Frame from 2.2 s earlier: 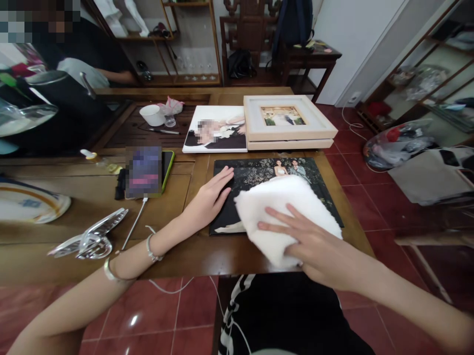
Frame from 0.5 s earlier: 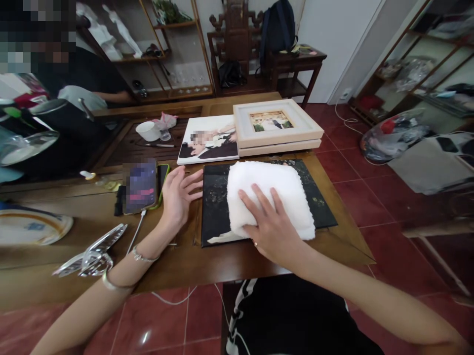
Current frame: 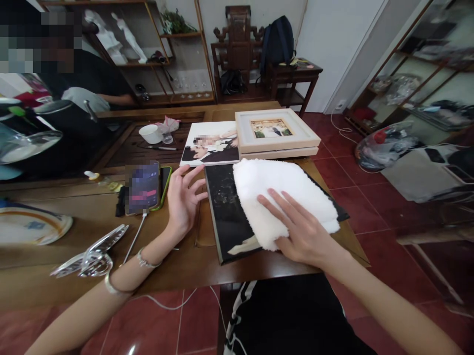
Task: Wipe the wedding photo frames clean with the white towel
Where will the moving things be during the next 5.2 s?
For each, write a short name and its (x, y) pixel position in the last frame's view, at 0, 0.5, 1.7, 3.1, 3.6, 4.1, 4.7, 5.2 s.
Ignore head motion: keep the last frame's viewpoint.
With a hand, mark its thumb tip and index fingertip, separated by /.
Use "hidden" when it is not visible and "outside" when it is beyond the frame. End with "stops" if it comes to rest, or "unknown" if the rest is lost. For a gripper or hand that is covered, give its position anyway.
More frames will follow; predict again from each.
white towel: (281, 200) hidden (354, 202) (300, 215) (304, 213) (297, 183) (304, 205) (301, 202)
dark wedding photo frame with white back and gold stand: (268, 209) (368, 126) (256, 208) (255, 205) stops
left hand: (182, 174)/(191, 169) (220, 188)/(221, 178) (205, 181)/(206, 183) (221, 196)/(205, 197) (223, 201)/(213, 192) (230, 207)/(231, 185) (225, 202)/(229, 185) (225, 202)/(230, 188)
right hand: (270, 230)/(257, 221) (379, 186)/(416, 177) (343, 236)/(326, 209) (292, 237)/(297, 253) (292, 234)/(296, 247) (301, 202)/(289, 206) (309, 227)/(297, 235) (308, 225)/(296, 231)

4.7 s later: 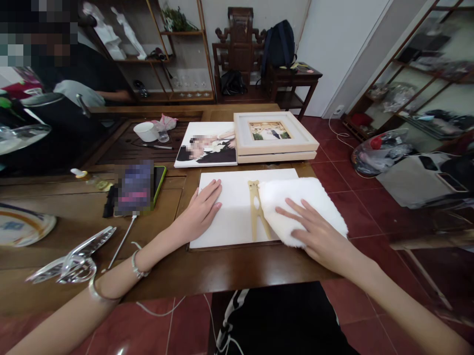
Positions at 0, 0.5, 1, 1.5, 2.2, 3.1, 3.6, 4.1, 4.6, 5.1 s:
white towel: (301, 210) (297, 207) (290, 187) (308, 227) (273, 198) (254, 182) (252, 250) (258, 197) (238, 213) (262, 228)
right hand: (305, 233)/(292, 241) (304, 231)/(292, 236) (288, 209)/(277, 209) (321, 257)/(301, 262) (272, 224)/(254, 223) (243, 209)/(232, 203) (243, 290)/(241, 291) (258, 225)/(244, 222) (235, 246)/(222, 250) (279, 266)/(269, 276)

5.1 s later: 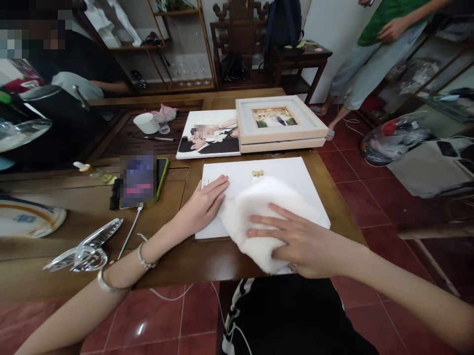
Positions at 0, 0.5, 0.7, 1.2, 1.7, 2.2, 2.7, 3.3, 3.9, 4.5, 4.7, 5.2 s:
white towel: (268, 219) (322, 199) (303, 180) (305, 188) (320, 217) (296, 165) (324, 229) (298, 170) (285, 165) (287, 166) (268, 169) (273, 229)
right hand: (286, 257)/(276, 266) (318, 224)/(313, 231) (288, 198)/(285, 197) (314, 215)/(300, 219) (350, 247)/(337, 253) (296, 182)/(294, 186) (354, 278)/(336, 284) (293, 188)/(296, 189) (284, 182)/(284, 181) (280, 180)/(273, 181) (259, 187)/(245, 182) (259, 273)/(249, 268)

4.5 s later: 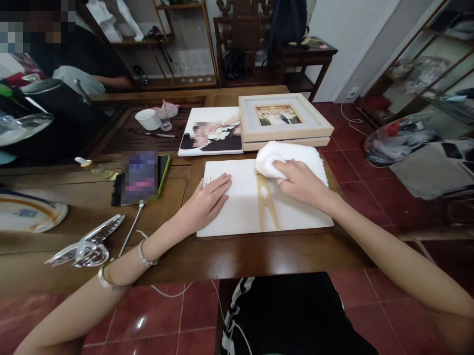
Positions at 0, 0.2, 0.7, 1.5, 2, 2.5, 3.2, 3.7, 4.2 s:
white towel: (290, 165) (271, 168) (275, 228) (252, 191) (259, 219) (262, 170) (255, 164) (308, 174) (328, 226)
left hand: (226, 196)/(235, 183) (226, 196)/(234, 182) (224, 196)/(235, 183) (217, 182)/(221, 165) (222, 186)/(229, 178) (223, 192)/(233, 188) (223, 194)/(233, 188) (224, 194)/(234, 184) (225, 194)/(233, 183)
right hand: (283, 179)/(276, 180) (262, 186)/(247, 181) (260, 272)/(250, 267) (244, 220)/(229, 219) (271, 256)/(260, 265) (253, 187)/(241, 182) (247, 178)/(235, 179) (306, 194)/(291, 193) (343, 263)/(323, 270)

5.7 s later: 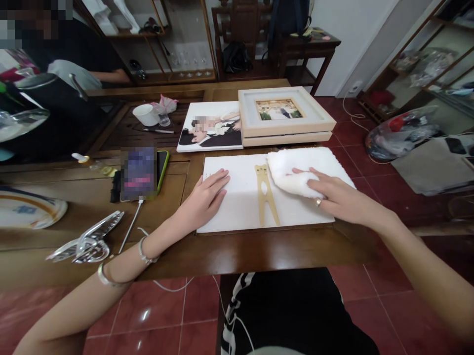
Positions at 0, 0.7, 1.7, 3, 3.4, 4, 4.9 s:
white towel: (309, 174) (326, 212) (294, 172) (270, 185) (275, 232) (261, 167) (266, 193)
right hand: (317, 198)/(305, 201) (344, 248)/(318, 249) (280, 188)/(271, 186) (267, 215)/(255, 214) (266, 268)/(265, 269) (247, 191)/(236, 184) (259, 225)/(245, 218)

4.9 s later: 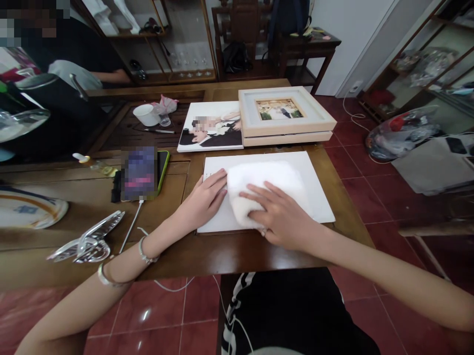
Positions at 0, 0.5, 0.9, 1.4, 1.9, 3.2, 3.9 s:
white towel: (267, 193) (254, 188) (256, 220) (263, 167) (251, 162) (314, 185) (312, 176)
left hand: (223, 191)/(234, 179) (220, 183)/(224, 164) (221, 182)/(230, 174) (226, 190)/(235, 184) stops
right hand: (260, 225)/(245, 218) (245, 222)/(233, 219) (265, 263)/(248, 262) (249, 180)/(245, 182) (239, 175)/(237, 176) (317, 209)/(317, 217) (311, 199)/(322, 208)

